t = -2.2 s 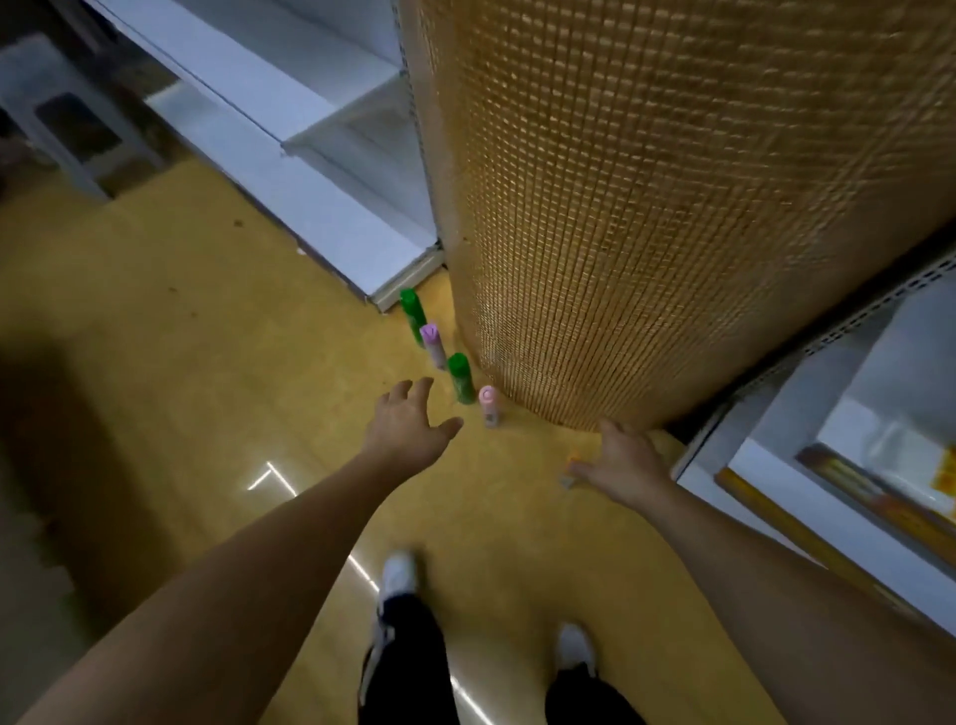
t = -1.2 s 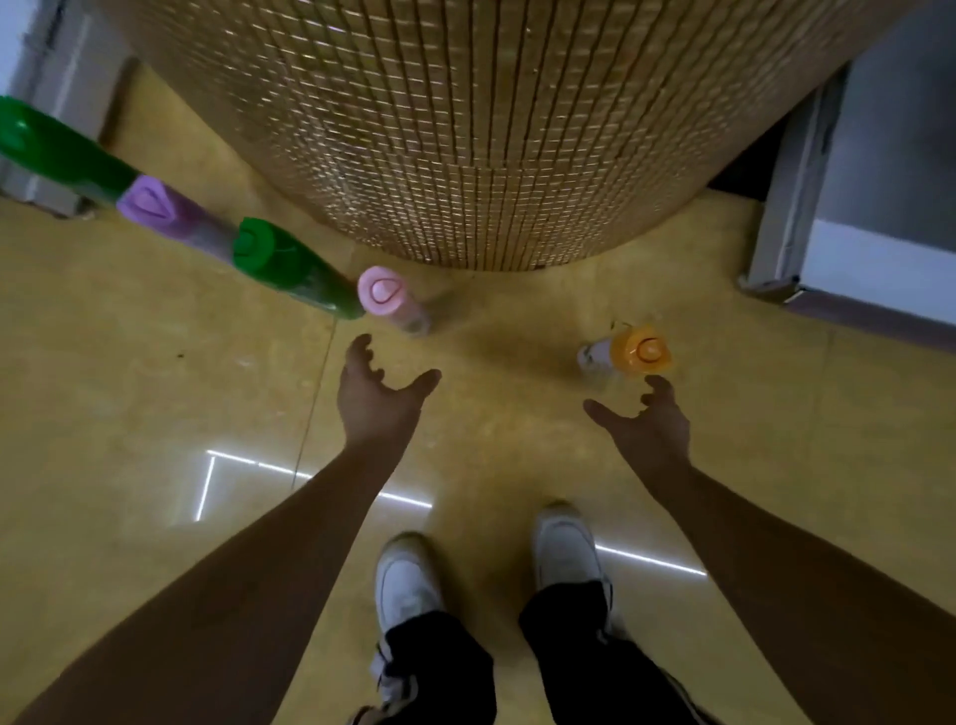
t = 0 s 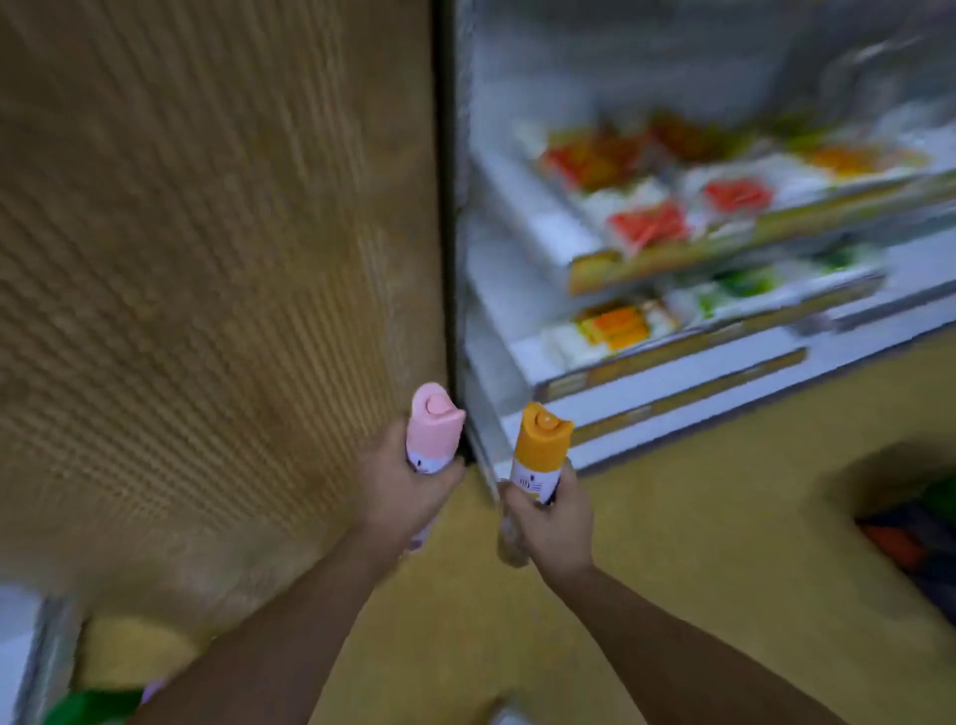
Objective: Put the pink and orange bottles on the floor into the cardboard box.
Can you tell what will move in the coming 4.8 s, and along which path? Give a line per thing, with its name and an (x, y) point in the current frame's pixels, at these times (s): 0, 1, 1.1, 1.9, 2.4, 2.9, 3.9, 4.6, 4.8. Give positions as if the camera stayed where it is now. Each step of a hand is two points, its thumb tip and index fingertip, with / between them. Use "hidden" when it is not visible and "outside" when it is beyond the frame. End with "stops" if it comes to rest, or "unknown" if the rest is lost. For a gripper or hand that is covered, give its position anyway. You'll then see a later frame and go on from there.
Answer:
pink-capped white spray can: (429, 460) hidden hidden outside outside outside outside outside outside
orange-capped white spray can: (532, 478) hidden hidden hidden outside outside outside outside outside

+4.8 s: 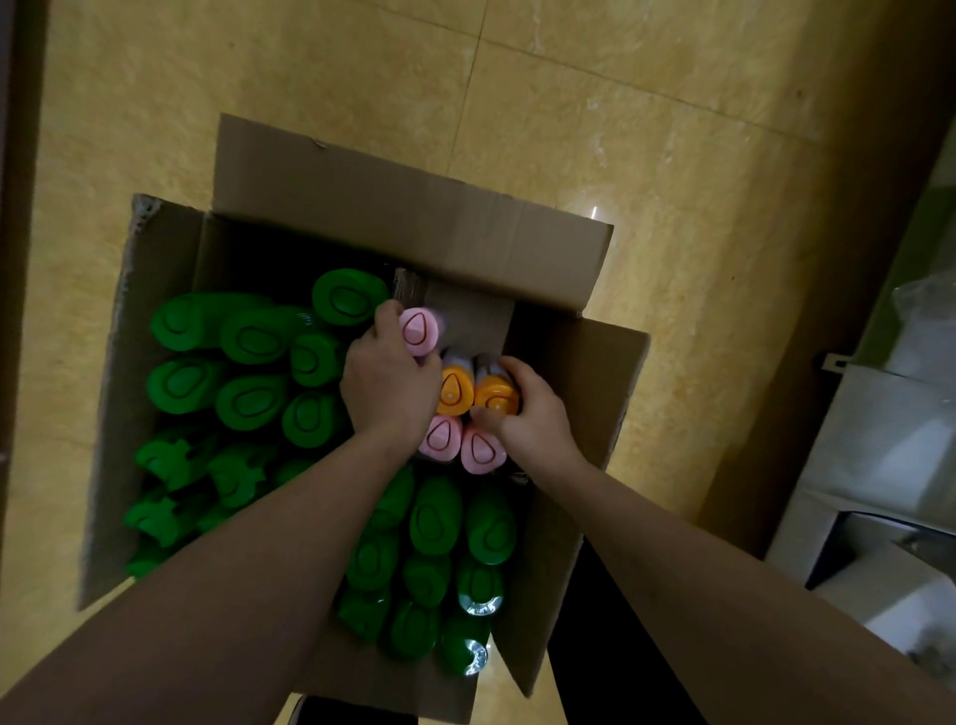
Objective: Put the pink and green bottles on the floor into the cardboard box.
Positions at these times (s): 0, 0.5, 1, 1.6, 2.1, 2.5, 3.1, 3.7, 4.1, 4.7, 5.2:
orange-capped white spray can: (494, 393) (496, 398) (489, 414) stops

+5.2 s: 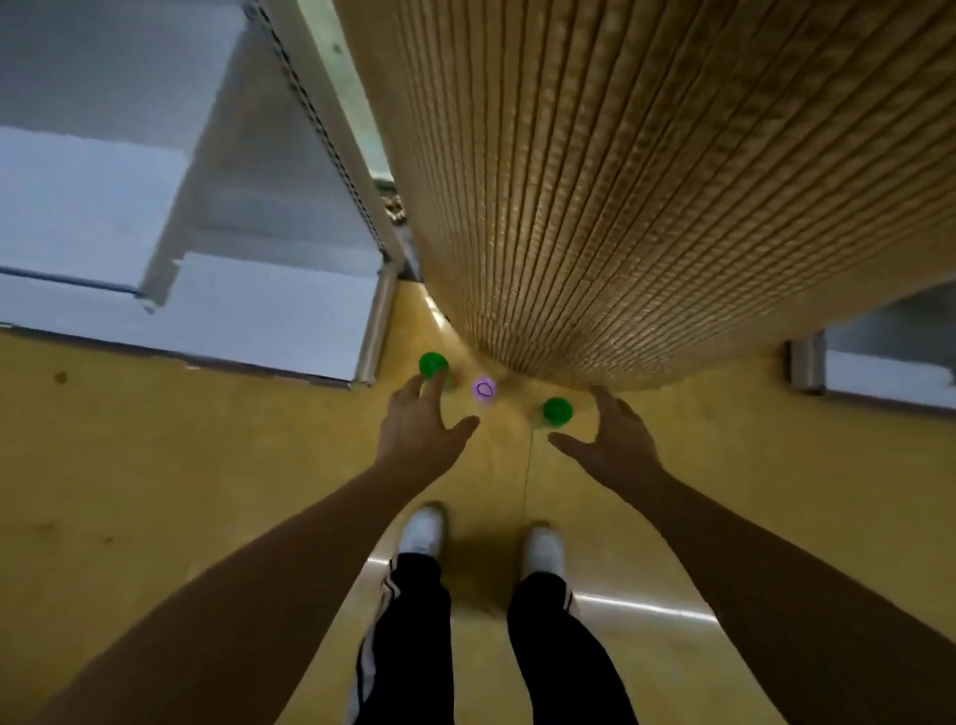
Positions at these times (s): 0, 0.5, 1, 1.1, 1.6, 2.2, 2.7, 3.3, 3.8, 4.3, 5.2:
purple-pink-capped spray can: (484, 390) (484, 390) (511, 390) (542, 393) hidden hidden hidden hidden hidden hidden outside
tall green spray can: (554, 413) (554, 413) (583, 425) (615, 435) hidden hidden hidden hidden hidden hidden outside
left hand: (475, 417)/(437, 371) (489, 426)/(462, 392) (526, 415)/(514, 391) (557, 420)/(543, 392) unknown
right hand: (547, 436)/(594, 383) (527, 438)/(570, 420) (552, 428)/(583, 422) (582, 436)/(615, 431) unknown

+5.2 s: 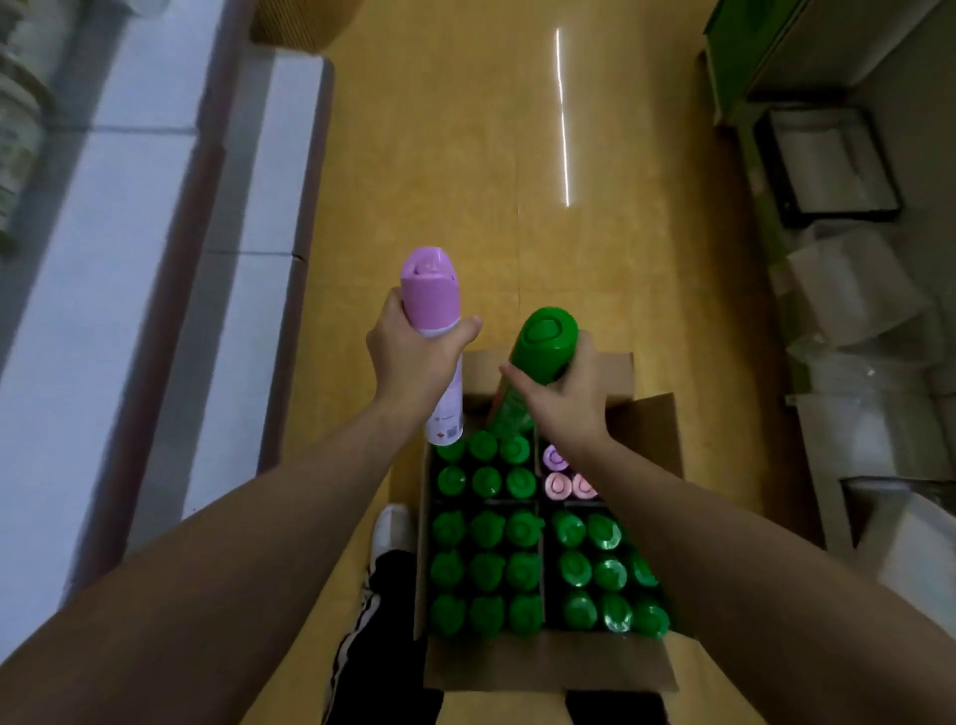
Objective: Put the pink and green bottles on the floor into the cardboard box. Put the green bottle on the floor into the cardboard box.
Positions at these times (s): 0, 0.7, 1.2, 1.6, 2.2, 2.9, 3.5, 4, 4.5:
purple-pink-capped spray can: (438, 344) (440, 346) (447, 365) (510, 343) (624, 398) (589, 424) (582, 429) (589, 435) (589, 435)
tall green spray can: (530, 371) (496, 398) (487, 417) stops
left hand: (476, 316)/(435, 305) (470, 337)/(437, 328) (474, 361)/(445, 350) (546, 344)/(509, 326) (525, 380)/(496, 358) (501, 396)/(480, 384) (508, 412)/(488, 399) (561, 420)/(533, 389) unknown
right hand: (502, 366)/(546, 349) (473, 407)/(500, 371) (478, 424)/(494, 401) (490, 391)/(509, 367) (597, 407)/(627, 389) (573, 431)/(599, 411) (574, 437)/(589, 431) (592, 451)/(599, 434) outside

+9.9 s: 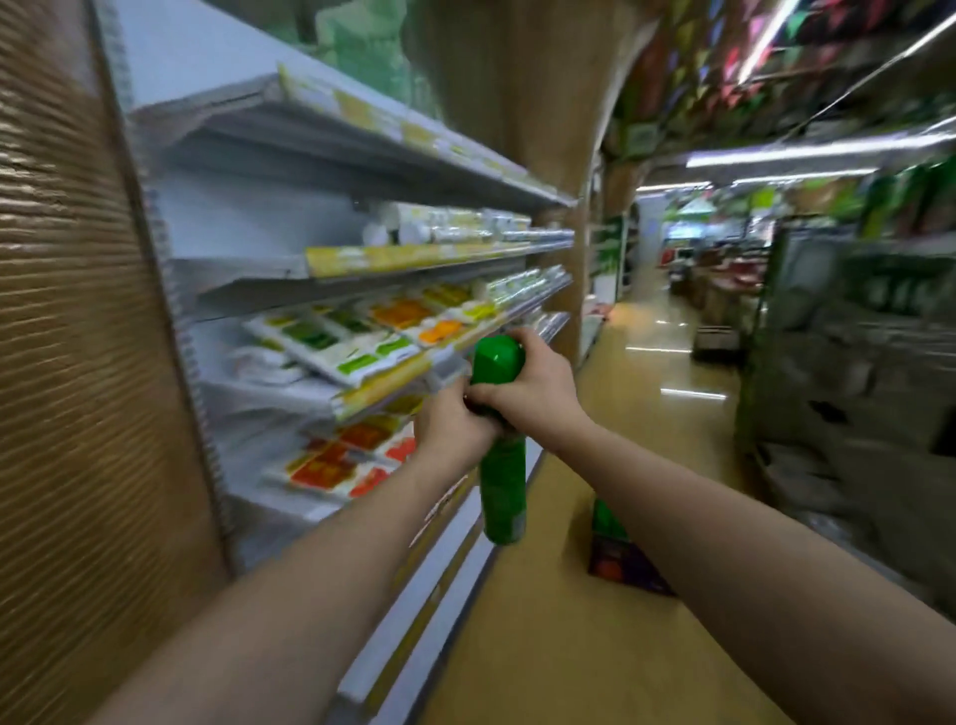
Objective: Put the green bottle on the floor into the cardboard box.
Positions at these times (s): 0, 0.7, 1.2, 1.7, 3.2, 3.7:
tall green spray can: (502, 439) (616, 326) (625, 336) (614, 352) (611, 469) (610, 482)
left hand: (512, 420)/(496, 397) (619, 325)/(606, 297) (580, 330)/(568, 320) (581, 328)/(571, 324) (591, 454)/(581, 461) (586, 468)/(577, 473)
right hand: (463, 391)/(495, 340) (597, 272)/(620, 260) (609, 302)/(628, 292) (604, 333)/(620, 323) (607, 462)/(613, 461) (606, 475)/(610, 474)

